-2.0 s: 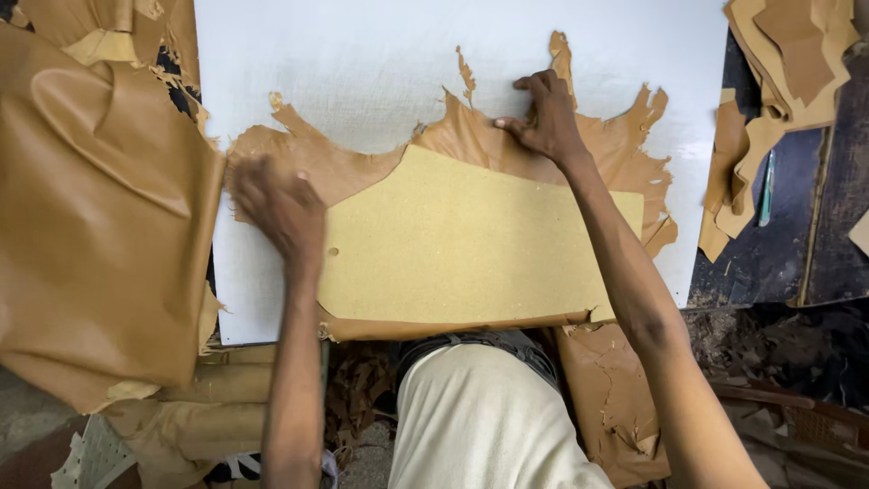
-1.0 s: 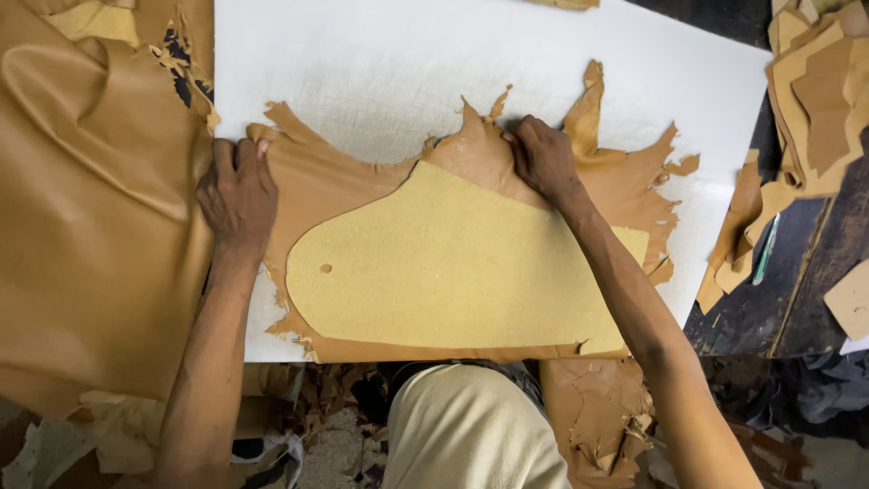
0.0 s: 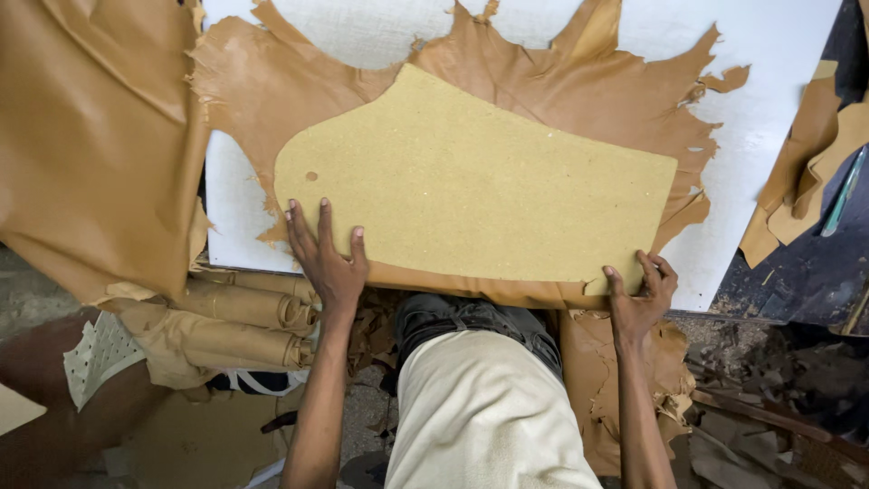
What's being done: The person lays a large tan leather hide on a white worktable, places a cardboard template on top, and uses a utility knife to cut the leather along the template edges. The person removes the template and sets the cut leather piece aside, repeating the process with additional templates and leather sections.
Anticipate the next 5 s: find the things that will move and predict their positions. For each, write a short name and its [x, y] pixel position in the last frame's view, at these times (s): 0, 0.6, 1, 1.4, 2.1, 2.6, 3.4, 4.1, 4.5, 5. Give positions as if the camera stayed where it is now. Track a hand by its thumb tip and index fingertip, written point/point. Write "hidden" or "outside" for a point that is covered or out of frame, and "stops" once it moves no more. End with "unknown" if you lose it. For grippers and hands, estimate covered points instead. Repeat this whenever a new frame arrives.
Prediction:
large cardboard template: [475, 193] [432, 195] [466, 201] [467, 197] [487, 192] [426, 185] [504, 205] stops
ragged tan leather hide: [489, 88] [489, 88] [489, 88] [489, 88] [489, 88] [489, 88] [524, 113] [550, 117] [573, 100] [573, 100]
teal utility knife: [843, 194] [843, 194] [843, 194] [843, 194] [843, 194] [843, 194] [843, 194] [843, 194] [854, 185] outside
left hand: [360, 230]/[326, 203] [377, 247]/[319, 219] [374, 249]/[310, 220] [381, 249]/[316, 211] [512, 294]/[499, 294] [534, 288]/[505, 298] [649, 243]/[635, 223] [670, 236]/[679, 195] [682, 239]/[697, 195] [670, 230]/[677, 186]
right hand: [609, 271]/[637, 256] [575, 371]/[577, 365] [652, 273]/[661, 257] [656, 278]/[664, 261] [576, 308]/[584, 291] [636, 214]/[638, 175] [703, 154]/[722, 128] [715, 124]/[731, 122] outside outside

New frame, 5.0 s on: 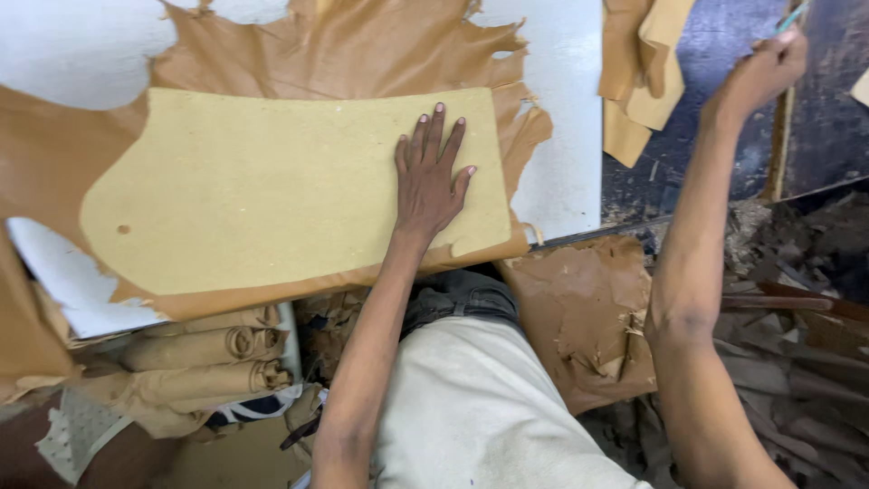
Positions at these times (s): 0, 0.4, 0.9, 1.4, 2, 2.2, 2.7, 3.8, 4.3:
teal utility knife: [790, 19] [339, 77] [215, 69] [351, 90] [510, 114] [521, 114] [527, 238] [613, 117] [124, 203]
left hand: [467, 173]/[455, 126] [283, 164]/[180, 114] [283, 167]/[198, 108] [291, 167]/[194, 105] [501, 205]/[482, 128] [510, 227]/[504, 129] [509, 227]/[508, 129] [231, 203]/[169, 182] [182, 225]/[130, 215]
right hand: [779, 38]/[780, 24] [315, 80]/[314, 67] [190, 79]/[174, 68] [383, 119]/[363, 96] [517, 119]/[517, 100] [523, 110]/[525, 94] [533, 244]/[538, 224] [617, 135]/[612, 124] [146, 266]/[124, 289]

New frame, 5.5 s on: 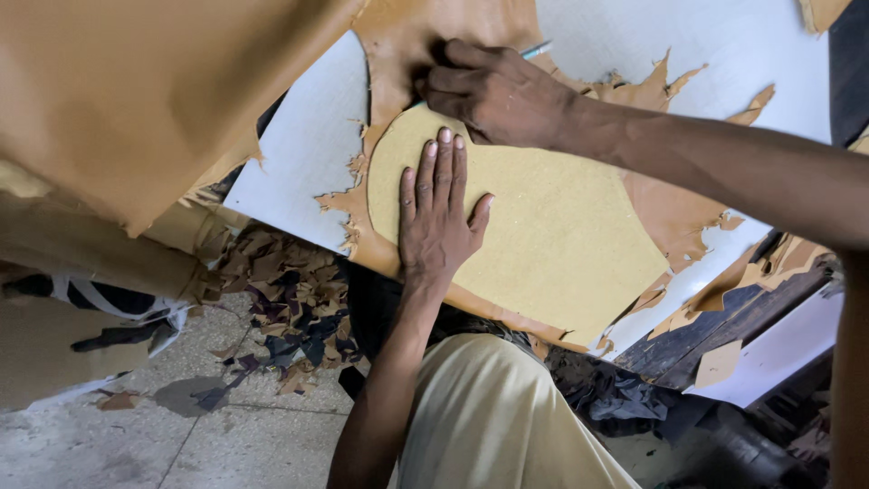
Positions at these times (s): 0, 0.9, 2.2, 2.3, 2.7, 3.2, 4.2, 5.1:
large cardboard template: [530, 224] [530, 224] [530, 224] [530, 224] [530, 224] [530, 224] [580, 275] [633, 331]
teal utility knife: [530, 54] [741, 70] hidden hidden [461, 307] [594, 362] [602, 376] [612, 380]
left hand: [491, 195]/[458, 142] [493, 192]/[460, 140] [411, 177]/[451, 83] [412, 182]/[460, 85] [458, 217]/[490, 93] [421, 189]/[420, 94] [500, 314]/[513, 279] [527, 324]/[548, 297]
right hand: [466, 119]/[432, 94] [644, 92]/[648, 84] [337, 250]/[336, 214] [339, 251]/[338, 211] [405, 297]/[403, 264] [554, 352]/[552, 327] [582, 363]/[608, 354] [602, 379]/[629, 369]

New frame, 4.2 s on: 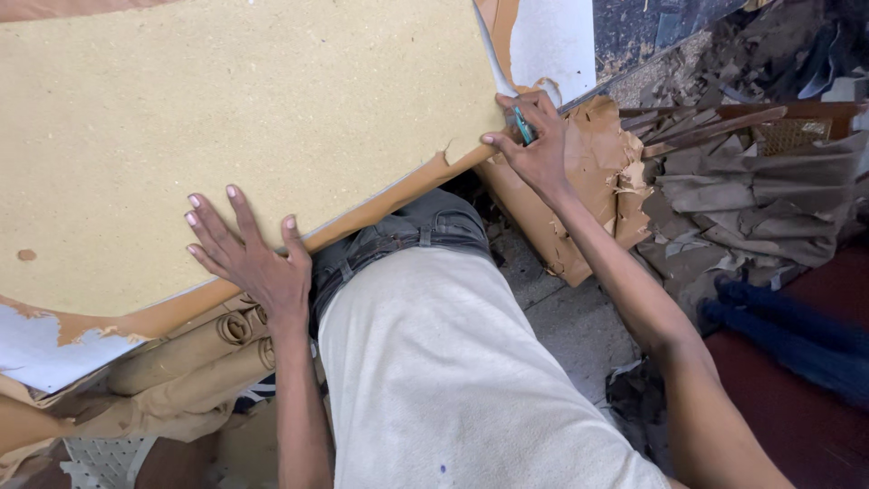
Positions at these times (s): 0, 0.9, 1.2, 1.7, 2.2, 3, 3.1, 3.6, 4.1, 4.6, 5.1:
large cardboard template: [224, 136] [280, 127] [269, 127] [269, 127] [269, 127] [292, 164] [266, 177] hidden outside stops
teal utility knife: [523, 126] [513, 125] [540, 125] [526, 121] [603, 93] [533, 121] [536, 130] [519, 123] [509, 133] [529, 136] [518, 135]
left hand: [290, 223]/[236, 197] [306, 207]/[257, 179] [430, 140]/[432, 96] [427, 133]/[428, 90] [329, 135]/[298, 82] [179, 109]/[100, 37] [150, 131]/[70, 62] unknown
right hand: [484, 142]/[499, 99] [505, 137]/[507, 94] [486, 156]/[456, 141] [470, 159]/[448, 146] [547, 129]/[517, 106] [494, 135]/[501, 106] [496, 139]/[503, 107] [467, 132]/[482, 103] [471, 143]/[484, 118] [502, 151]/[516, 122] [490, 146]/[499, 116]

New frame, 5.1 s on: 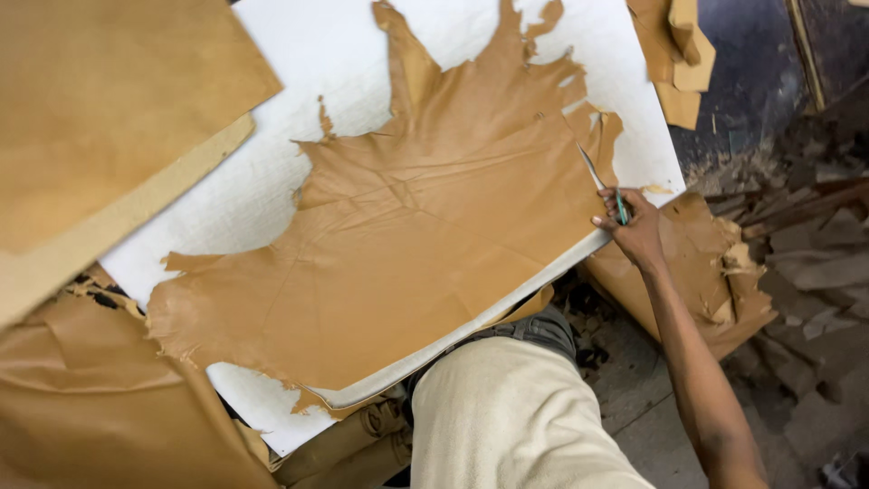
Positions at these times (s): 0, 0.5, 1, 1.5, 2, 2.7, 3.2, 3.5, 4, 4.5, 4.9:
teal utility knife: [621, 208] [629, 216] [568, 287] [627, 251] [701, 212] [609, 155] [590, 145] [593, 151] [582, 156] [605, 156] [597, 169]
cut tan leather panel: [95, 122] [146, 262] [424, 290] [460, 275] [513, 305] [432, 232] [441, 233] [493, 210] [496, 211] [675, 117] outside
cardboard pattern with stacked leather: [122, 163] [91, 111] stops
left hand: [94, 237]/[58, 233] [260, 330]/[234, 303] [511, 318]/[511, 295] [343, 365]/[348, 338] [325, 373]/[325, 361] [295, 270]/[264, 273] [288, 307]/[272, 307] [450, 214]/[451, 215] [432, 246]/[399, 239] [662, 112]/[660, 125] outside
right hand: [594, 219]/[601, 194] [606, 227]/[614, 201] [555, 305]/[545, 280] [627, 263]/[611, 246] [659, 217]/[662, 212] [571, 167]/[600, 160] [557, 162]/[588, 156] [563, 161]/[584, 158] [566, 167]/[578, 160] [595, 145]/[585, 165] [587, 158]/[582, 175]

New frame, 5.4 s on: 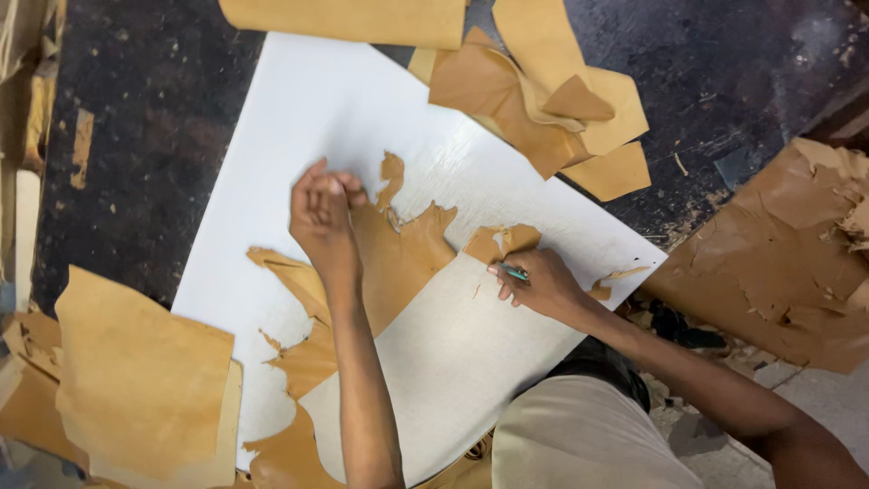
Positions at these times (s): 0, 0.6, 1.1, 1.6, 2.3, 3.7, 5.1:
teal utility knife: [512, 273] [370, 406] [333, 477] [253, 457] [442, 351] [480, 193] [399, 82]
small tan leather offcut: hidden hidden outside outside [346, 441] [363, 421] [388, 372]
long tan leather remnant: hidden hidden [427, 422] [416, 439] [255, 465] outside outside
left hand: [335, 187]/[327, 170] [355, 481]/[346, 485] outside outside [169, 487]/outside [403, 412]/[378, 393] [421, 380]/[394, 362]
right hand: [492, 273]/[500, 285] [378, 410]/[364, 394] outside [259, 460]/[255, 453] [430, 362]/[432, 349] [456, 205]/[465, 174] [422, 86]/[385, 67]

